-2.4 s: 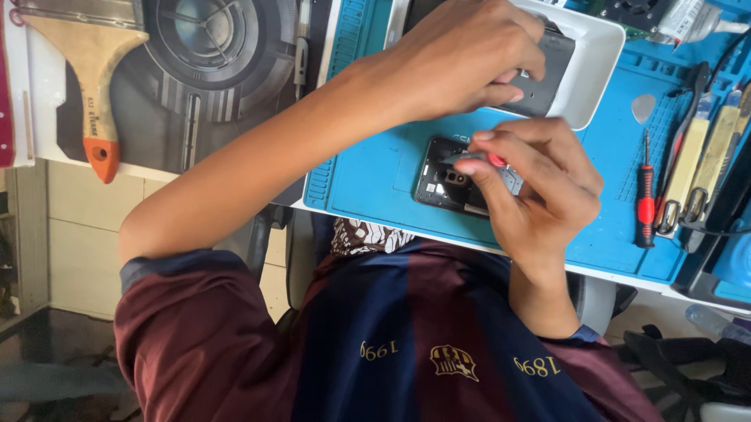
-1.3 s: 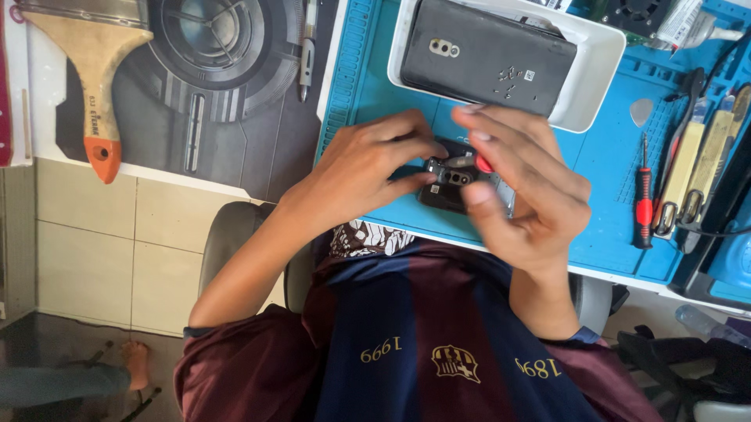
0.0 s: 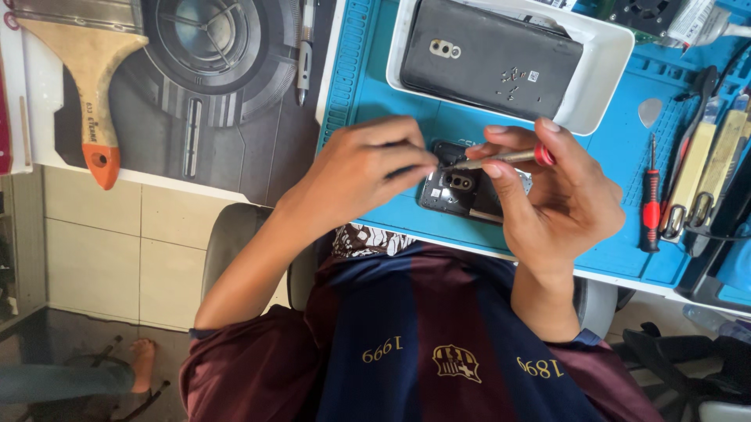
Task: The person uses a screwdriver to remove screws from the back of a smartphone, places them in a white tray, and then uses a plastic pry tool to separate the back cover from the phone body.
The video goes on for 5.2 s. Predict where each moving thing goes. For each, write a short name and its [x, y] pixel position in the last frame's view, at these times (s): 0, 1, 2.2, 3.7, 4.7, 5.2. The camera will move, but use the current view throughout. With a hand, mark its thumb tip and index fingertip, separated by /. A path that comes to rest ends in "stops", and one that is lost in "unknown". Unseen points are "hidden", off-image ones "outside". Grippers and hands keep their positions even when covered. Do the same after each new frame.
silver screwdriver with red cap: [502, 158] hidden [479, 166] [499, 166] [501, 167] [510, 171]
left hand: [431, 172]/[430, 164] [490, 90]/[495, 76] [426, 188]/[439, 160] [503, 76]/[512, 66] [446, 179]/[458, 154] [456, 177]/[466, 158]
right hand: [491, 158]/[535, 123] [436, 173]/[430, 158] [468, 167]/[498, 132] [494, 155]/[528, 136] [485, 189]/[511, 146] [510, 169]/[532, 134]

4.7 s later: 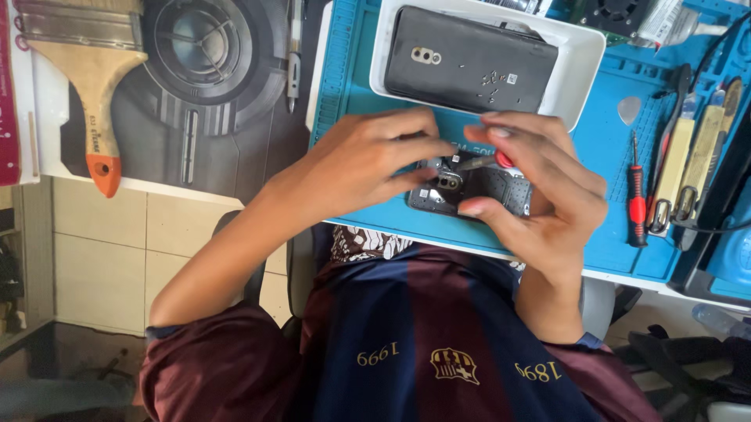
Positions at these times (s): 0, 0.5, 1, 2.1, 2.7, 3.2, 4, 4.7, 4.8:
silver screwdriver with red cap: [482, 162] [492, 166] [496, 157] [519, 149] [503, 173] [499, 156] [515, 156] [518, 149] [524, 153]
left hand: [435, 178]/[445, 153] [446, 176]/[455, 158] [446, 171]/[458, 162] [466, 74]/[472, 63] [480, 65]/[492, 52] [452, 168]/[462, 150] [465, 170]/[467, 160] stops
right hand: [469, 184]/[491, 142] [493, 164]/[510, 130] [494, 153]/[521, 113] [512, 142]/[551, 111] [503, 163]/[507, 150] [502, 173]/[520, 139] [525, 144]/[549, 114] [520, 144]/[556, 108] [529, 143]/[572, 108]

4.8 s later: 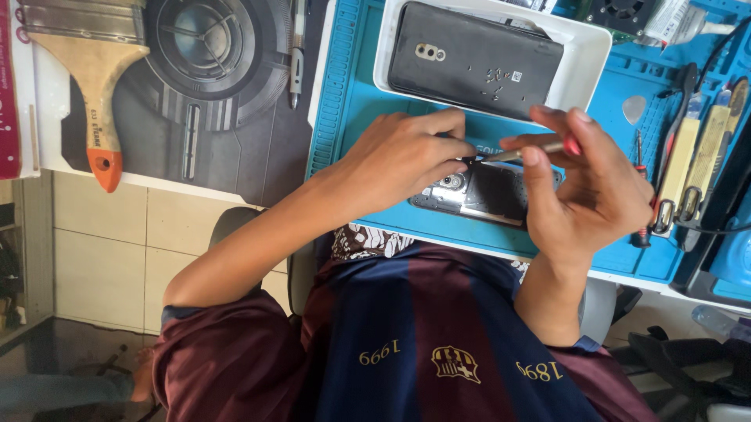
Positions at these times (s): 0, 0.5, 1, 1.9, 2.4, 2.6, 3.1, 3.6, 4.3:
silver screwdriver with red cap: [526, 151] [515, 145] [474, 151] [488, 143] [489, 144] [490, 143] [502, 138] [493, 143] hidden
left hand: [465, 172]/[465, 158] [436, 141]/[429, 130] [460, 66]/[464, 57] [439, 162]/[443, 139] [441, 160]/[447, 142] [440, 161]/[447, 144] [444, 167]/[447, 150] [428, 131]/[420, 123] [477, 75]/[471, 66]
right hand: [531, 141]/[574, 107] [517, 144]/[556, 112] [469, 154]/[483, 134] [468, 152]/[500, 107] [483, 137]/[509, 109] [500, 137]/[511, 103] [497, 128]/[535, 92] [492, 135]/[526, 101] [429, 169]/[443, 155]

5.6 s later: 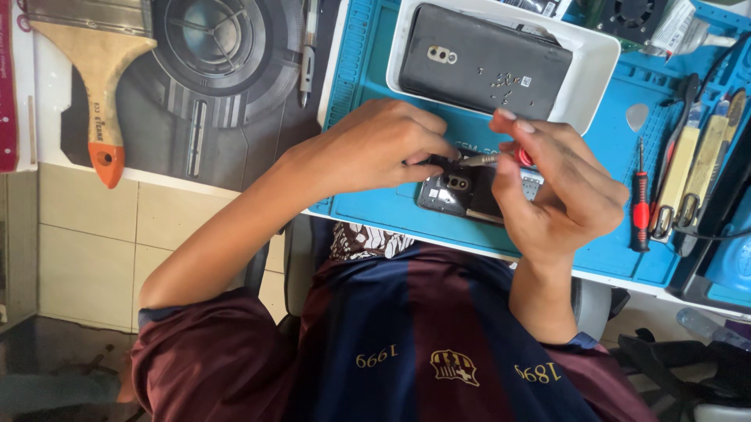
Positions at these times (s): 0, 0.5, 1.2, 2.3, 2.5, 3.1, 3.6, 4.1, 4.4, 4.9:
silver screwdriver with red cap: [490, 159] [513, 155] [485, 140] [461, 150] [467, 151] [478, 139] [549, 142] [638, 147] [597, 155] [605, 151]
left hand: [432, 176]/[450, 163] [439, 170]/[443, 161] [434, 91]/[430, 80] [438, 109]/[455, 90] [430, 151]/[434, 135] [429, 165]/[433, 145] [455, 156]/[447, 146] [561, 67]/[575, 42] [467, 199]/[457, 164] [429, 215]/[443, 135]
right hand: [502, 150]/[516, 121] [514, 147]/[562, 112] [473, 130]/[503, 108] [448, 163]/[474, 124] [477, 148]/[486, 115] [469, 139]/[500, 102] [555, 139]/[631, 117] [640, 138]/[685, 103] [600, 168]/[627, 121] [521, 235]/[558, 158]

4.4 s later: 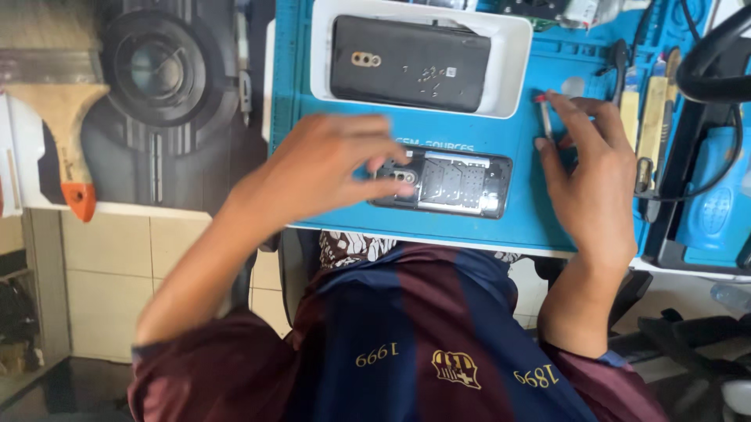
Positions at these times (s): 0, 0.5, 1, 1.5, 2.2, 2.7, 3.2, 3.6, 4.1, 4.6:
black smartphone without back cover: [440, 182] [442, 179] [464, 195] [475, 194] [522, 199] [700, 222] outside outside outside [681, 221]
small piece of clear tape: hidden hidden hidden hidden hidden hidden hidden outside outside [692, 209]
left hand: [409, 191]/[396, 161] [386, 214]/[382, 136] [387, 206]/[397, 165] [405, 227]/[407, 183] [537, 236]/[533, 135] [715, 259]/[729, 174] outside outside outside [718, 256]/[734, 162]
right hand: [540, 142]/[549, 93] [478, 219]/[496, 139] [489, 203]/[514, 182] [501, 216]/[539, 193] [546, 257]/[509, 233] outside outside outside outside outside

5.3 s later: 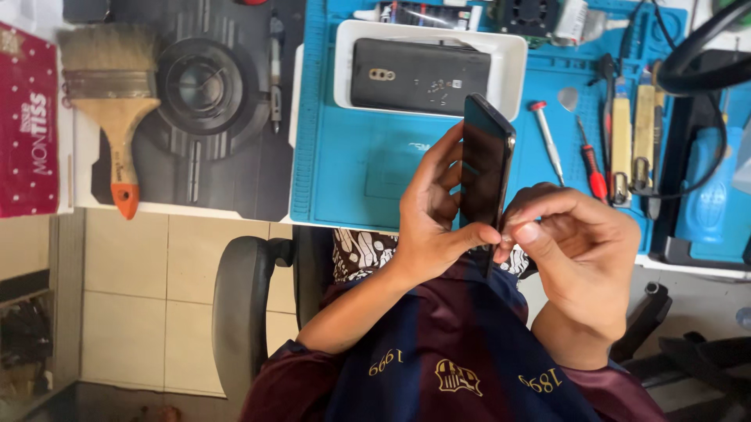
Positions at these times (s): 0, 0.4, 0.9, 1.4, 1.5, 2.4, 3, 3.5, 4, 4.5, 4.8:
black smartphone without back cover: [486, 182] [443, 171] [440, 168] [447, 169] [447, 168] [425, 174] [289, 239] [270, 261] [267, 251] [259, 254] [242, 250]
small piece of clear tape: [507, 227] [463, 206] [459, 200] [461, 199] [461, 199] hidden hidden hidden hidden hidden hidden
left hand: [495, 245]/[461, 130] [452, 230]/[416, 122] [446, 221]/[417, 124] [459, 216]/[422, 125] [458, 216]/[422, 126] [438, 209]/[402, 131] [282, 262]/[271, 198] [250, 286]/[254, 219] [240, 264]/[256, 212] [207, 264]/[259, 204] [164, 279]/[222, 175]
right hand: [519, 225]/[515, 223] [473, 202]/[472, 197] [469, 196]/[469, 192] [468, 196]/[472, 191] [466, 197]/[471, 190] [443, 196]/[458, 167] [307, 243]/[312, 211] [267, 260]/[258, 205] [265, 271]/[251, 207] [271, 226]/[276, 191] [318, 228]/[316, 198]

